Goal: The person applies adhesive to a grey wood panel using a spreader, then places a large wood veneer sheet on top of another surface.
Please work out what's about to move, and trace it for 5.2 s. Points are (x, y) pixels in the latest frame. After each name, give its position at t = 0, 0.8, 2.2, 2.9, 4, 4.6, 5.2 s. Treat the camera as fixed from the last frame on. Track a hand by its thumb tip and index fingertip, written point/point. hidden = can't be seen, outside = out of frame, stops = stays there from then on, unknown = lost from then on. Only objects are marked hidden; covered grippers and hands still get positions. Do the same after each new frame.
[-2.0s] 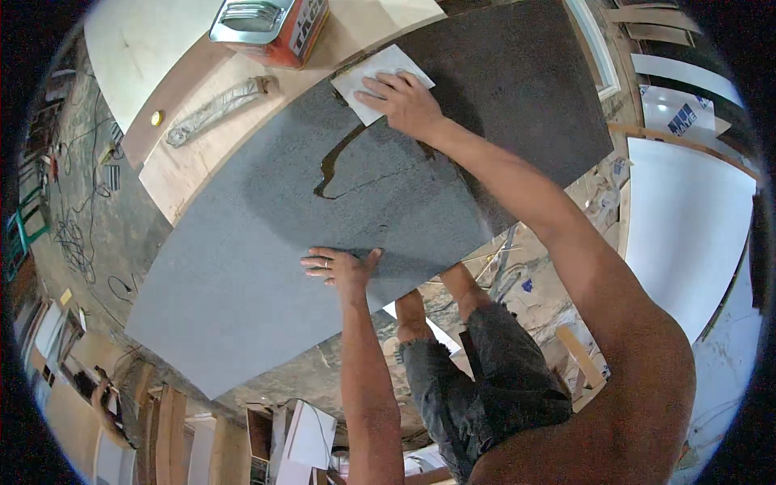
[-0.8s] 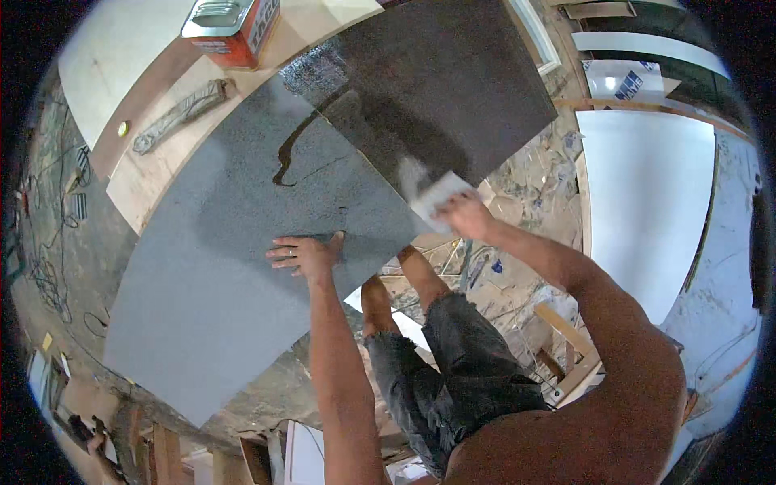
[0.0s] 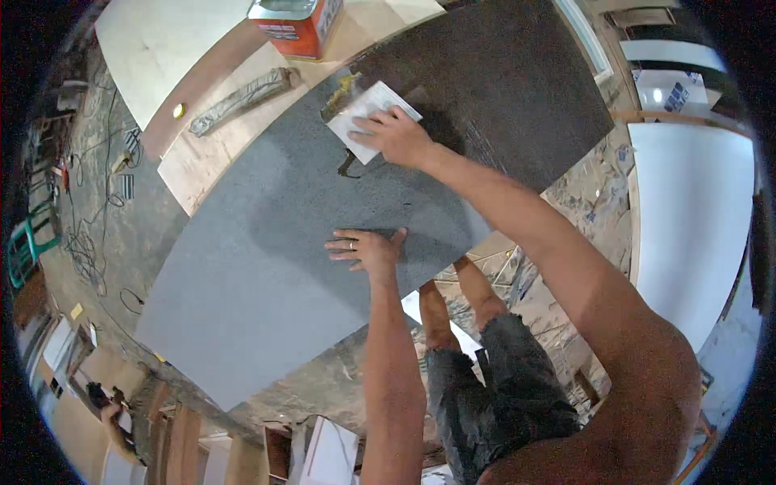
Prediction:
white square glue spreader: (373, 120) (357, 85) (414, 200) (317, 118) (344, 140) (458, 278) (299, 169)
left hand: (404, 230)/(335, 234) (406, 230)/(338, 232) (390, 238)/(328, 233) (403, 238)/(343, 228) (399, 241)/(339, 230) (382, 258)/(337, 233) (336, 281)/(278, 262)
right hand: (377, 138)/(350, 129) (359, 105)/(332, 96) (442, 231)/(411, 211) (318, 143)/(298, 136) (337, 164)/(328, 159) (478, 291)/(457, 276) (296, 192)/(279, 186)

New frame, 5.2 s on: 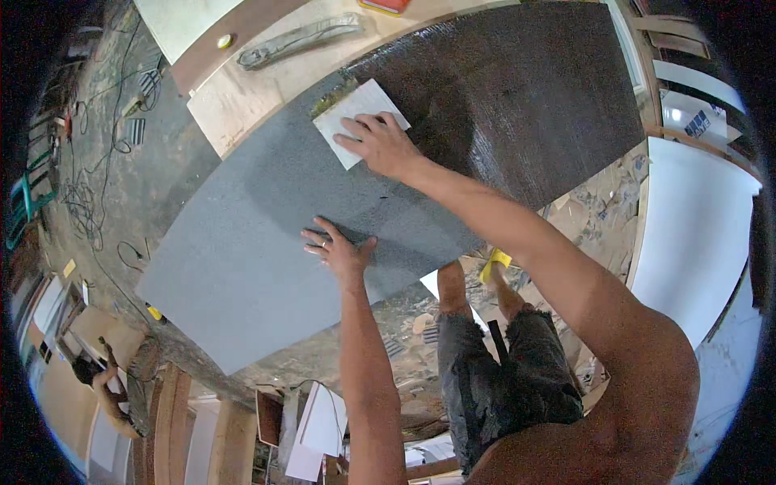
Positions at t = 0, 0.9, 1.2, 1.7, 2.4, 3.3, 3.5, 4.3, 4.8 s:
white square glue spreader: (361, 121) (346, 97) (343, 99) (352, 95) (484, 266) (321, 151) (318, 137) (313, 157) (325, 66)
right hand: (355, 144)/(335, 135) (341, 118)/(322, 110) (342, 121)/(320, 111) (343, 116)/(325, 106) (496, 280)/(483, 268) (331, 171)/(308, 158) (328, 162)/(303, 150) (336, 166)/(310, 151) (350, 81)/(357, 75)

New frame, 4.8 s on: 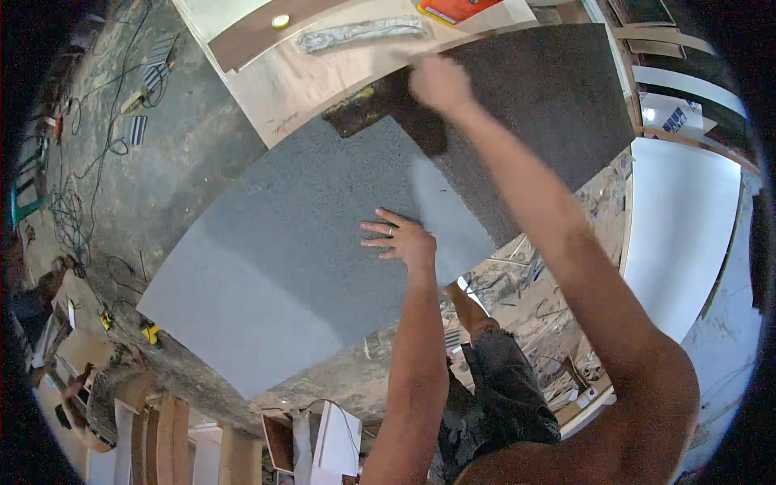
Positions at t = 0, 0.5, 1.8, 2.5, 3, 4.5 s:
white square glue spreader: (398, 59) (380, 115) (477, 210) (422, 187) (356, 135) (360, 178)
left hand: (427, 231)/(376, 211) (432, 229)/(382, 207) (429, 229)/(375, 206) (394, 252)/(355, 218) (401, 259)/(373, 225) (348, 270)/(331, 233)
right hand: (423, 76)/(426, 73) (386, 135)/(364, 120) (486, 230)/(475, 221) (441, 206)/(424, 183) (369, 157)/(354, 142) (377, 201)/(352, 188)

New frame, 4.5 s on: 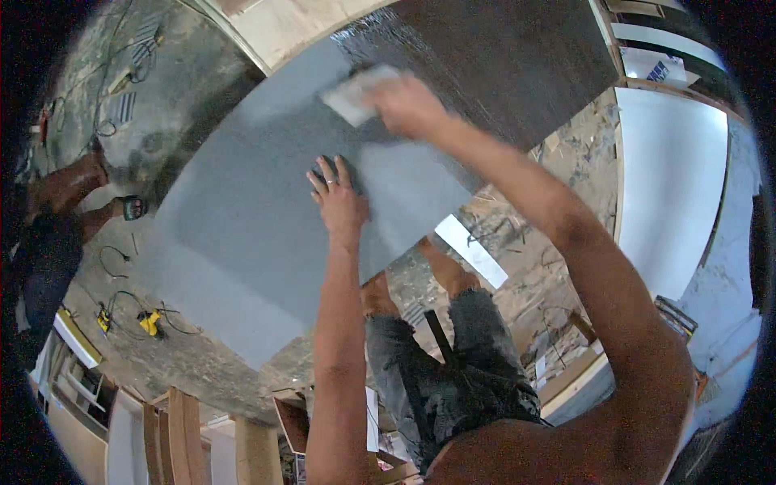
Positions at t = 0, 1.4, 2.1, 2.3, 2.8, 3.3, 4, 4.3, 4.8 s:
white square glue spreader: (363, 95) (361, 112) (388, 15) (333, 28) (335, 71) (470, 210) hidden hidden hidden
left hand: (352, 201)/(334, 159) (349, 207)/(334, 162) (359, 209)/(337, 162) (366, 208)/(346, 160) (357, 202)/(339, 160) (345, 202)/(337, 160) (329, 190)/(311, 168) (273, 276)/(260, 273) (272, 223)/(256, 213)
right hand: (381, 115)/(355, 106) (373, 129)/(344, 115) (407, 40)/(402, 22) (374, 40)/(370, 32) (360, 89)/(336, 85) (489, 227)/(469, 214) (537, 294)/(535, 287) (542, 285)/(544, 284) (546, 253)/(549, 255)

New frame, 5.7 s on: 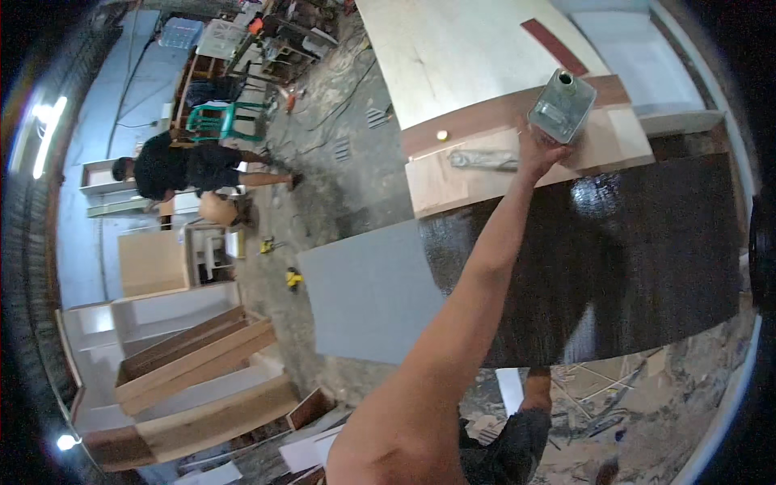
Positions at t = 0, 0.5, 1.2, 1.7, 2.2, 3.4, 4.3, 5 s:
white square glue spreader: hidden hidden hidden (535, 386) hidden (466, 438) (492, 440) (485, 434)
orange and silver adhesive can: (561, 112) (565, 101) (346, 355) (326, 431) (343, 423) (303, 356) (335, 294) (340, 269)
left hand: (564, 150)/(522, 112) (586, 124)/(553, 94) (331, 389)/(312, 370) (330, 439)/(312, 443) (340, 433)/(330, 433) (295, 374)/(282, 356) (316, 325)/(304, 289) (337, 292)/(327, 244)
right hand: (593, 439)/(595, 440) (588, 447)/(592, 447) (581, 397)/(590, 390) (534, 402)/(543, 392) (523, 429)/(535, 425) (460, 438)/(474, 438) (490, 431)/(507, 431) (482, 436)/(491, 437)

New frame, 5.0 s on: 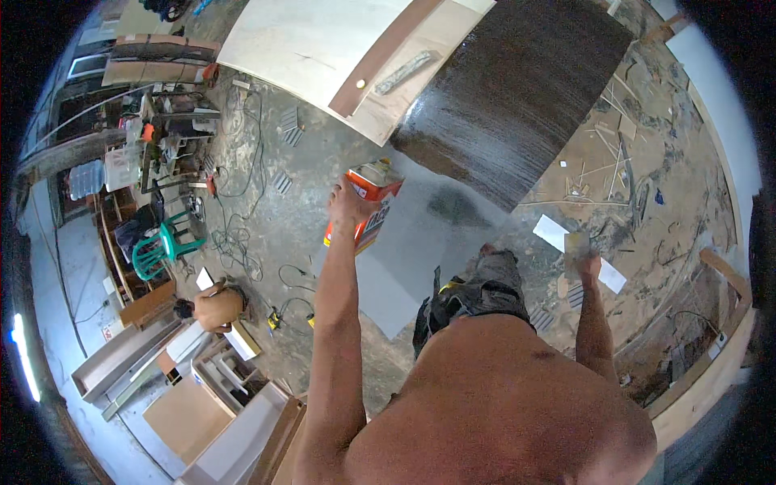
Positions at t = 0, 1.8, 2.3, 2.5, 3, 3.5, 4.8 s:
white square glue spreader: (577, 251) (548, 213) (392, 169) (373, 171) (423, 172) (484, 184) (423, 143)
orange and silver adhesive can: (365, 201) (306, 210) (319, 227) (315, 238) (350, 214) (348, 121) (367, 97)
left hand: (378, 207)/(343, 178) (317, 247)/(279, 219) (316, 266)/(275, 225) (312, 277)/(272, 235) (343, 255)/(304, 211) (351, 140)/(315, 123) (379, 166)/(351, 153)
right hand: (576, 253)/(582, 250) (550, 217)/(547, 202) (404, 178)/(398, 176) (398, 191)/(389, 185) (446, 184)/(434, 171) (507, 199)/(498, 189) (440, 143)/(429, 138)

